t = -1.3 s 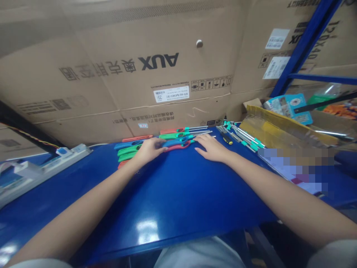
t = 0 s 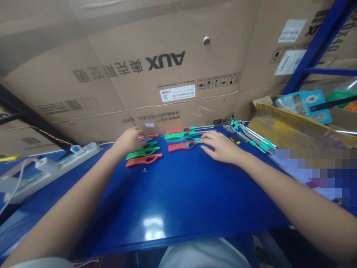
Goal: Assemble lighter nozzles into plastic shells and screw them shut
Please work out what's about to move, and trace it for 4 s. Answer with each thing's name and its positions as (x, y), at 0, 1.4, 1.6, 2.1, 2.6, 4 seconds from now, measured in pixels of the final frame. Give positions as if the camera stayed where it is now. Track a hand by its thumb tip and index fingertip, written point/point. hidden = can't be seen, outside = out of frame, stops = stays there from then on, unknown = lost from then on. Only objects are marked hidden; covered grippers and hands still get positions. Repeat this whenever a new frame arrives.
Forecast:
red plastic lighter shell half: (143, 160) hidden (194, 199) (191, 181) (190, 173) (196, 180)
right hand: (202, 147)/(197, 144) (204, 146)/(199, 146) (204, 147)/(199, 147) (201, 160)/(202, 163) (206, 180)/(208, 176) (202, 172)/(215, 167)

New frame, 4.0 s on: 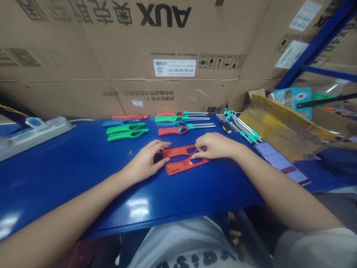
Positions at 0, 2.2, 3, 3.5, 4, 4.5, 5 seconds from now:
red plastic lighter shell half: (186, 165) (179, 162) (175, 160) (174, 161) (171, 160) (174, 160) (175, 161)
metal lighter nozzle with teal collar and wires: hidden (240, 114) (198, 136) (195, 149) (197, 159) (199, 156) (197, 159)
left hand: (169, 157)/(172, 146) (173, 167)/(176, 161) (170, 155)/(168, 140) (169, 156)/(170, 147) (169, 158)/(173, 156) (168, 157)/(174, 155) (169, 159)/(174, 158)
right hand: (193, 158)/(206, 154) (244, 115)/(243, 114) (194, 134)/(196, 138) (190, 151)/(192, 151) (194, 162)/(191, 163) (197, 158)/(191, 160) (198, 159)/(198, 164)

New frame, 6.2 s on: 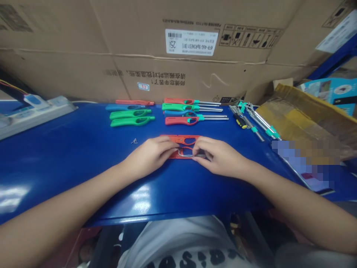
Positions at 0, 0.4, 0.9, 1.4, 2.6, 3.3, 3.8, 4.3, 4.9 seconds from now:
metal lighter nozzle with teal collar and wires: (200, 156) (200, 156) (200, 155) (199, 155) (202, 155) (203, 154) (203, 156) (207, 154) (210, 140)
left hand: (176, 150)/(182, 149) (176, 153)/(181, 153) (177, 152)/(181, 152) (179, 149)/(181, 149) (178, 158)/(182, 151) (174, 158)/(182, 151) (180, 154)/(183, 153) stops
right hand: (196, 157)/(196, 157) (197, 157)/(199, 157) (194, 157)/(193, 158) (195, 155)/(195, 157) (196, 155)/(195, 157) (198, 156)/(197, 158) (198, 162)/(196, 163) (197, 164)/(189, 162) (195, 161)/(189, 161)

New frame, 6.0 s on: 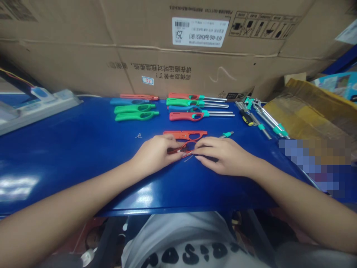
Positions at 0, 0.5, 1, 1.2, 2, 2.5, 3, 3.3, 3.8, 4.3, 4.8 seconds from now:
metal lighter nozzle with teal collar and wires: (220, 138) (221, 138) (222, 137) (222, 138) (221, 137) (221, 136) (220, 136) (220, 136) (207, 145) (214, 143) (220, 137)
right hand: (199, 157)/(194, 156) (202, 154)/(199, 156) (200, 153)/(195, 152) (200, 153)/(196, 153) (203, 153)/(200, 154) (202, 154)/(201, 154) (202, 155)/(198, 153) (203, 153)/(198, 152) (204, 151)/(202, 148) (202, 154)/(199, 153) (209, 153)/(203, 156)

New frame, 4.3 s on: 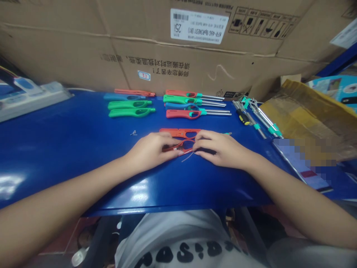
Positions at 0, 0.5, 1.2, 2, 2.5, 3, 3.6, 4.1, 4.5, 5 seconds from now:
red plastic lighter shell half: (180, 146) (182, 146) (182, 147) (180, 151) (180, 151) (180, 153) (185, 145) (184, 146) (181, 146) (180, 146)
metal lighter nozzle with teal collar and wires: (211, 141) (217, 136) (214, 140) (210, 144) (213, 146) (223, 141) (223, 152) (223, 173) (213, 152) (208, 145)
left hand: (182, 153)/(185, 146) (181, 149)/(183, 152) (183, 151)/(184, 153) (183, 154)/(188, 151) (184, 155)/(188, 153) (189, 157)/(190, 156) (186, 147)/(186, 143) (185, 148)/(183, 145) (180, 146)/(184, 142) (178, 147)/(184, 143)
right hand: (198, 153)/(195, 152) (205, 152)/(199, 154) (196, 148)/(197, 147) (197, 151)/(197, 152) (193, 153)/(192, 151) (194, 151)/(196, 156) (217, 143)/(216, 145) (210, 167)/(214, 160) (212, 153)/(210, 153) (209, 144)/(206, 146)

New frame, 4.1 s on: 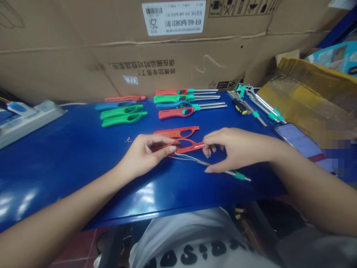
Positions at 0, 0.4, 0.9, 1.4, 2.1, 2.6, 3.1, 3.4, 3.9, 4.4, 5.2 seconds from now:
metal lighter nozzle with teal collar and wires: (222, 170) (210, 149) (204, 142) (200, 142) (200, 144) (201, 145) (201, 147) (201, 145) (219, 140) stops
left hand: (179, 149)/(177, 145) (175, 148)/(179, 143) (172, 148)/(180, 143) (171, 147)/(180, 141) (168, 155)/(177, 149) (170, 152)/(180, 143) (176, 148)/(177, 148) (176, 146)/(176, 148) (180, 152)/(180, 145) (179, 151)/(182, 146) (175, 151)/(184, 143)
right hand: (208, 166)/(211, 157) (210, 150)/(207, 150) (205, 141)/(203, 143) (209, 141)/(202, 142) (208, 143)/(206, 145) (202, 147)/(200, 147) (197, 147)/(199, 149) (196, 146)/(198, 147) (193, 152)/(188, 153) (193, 154)/(185, 155) (191, 150)/(189, 151)

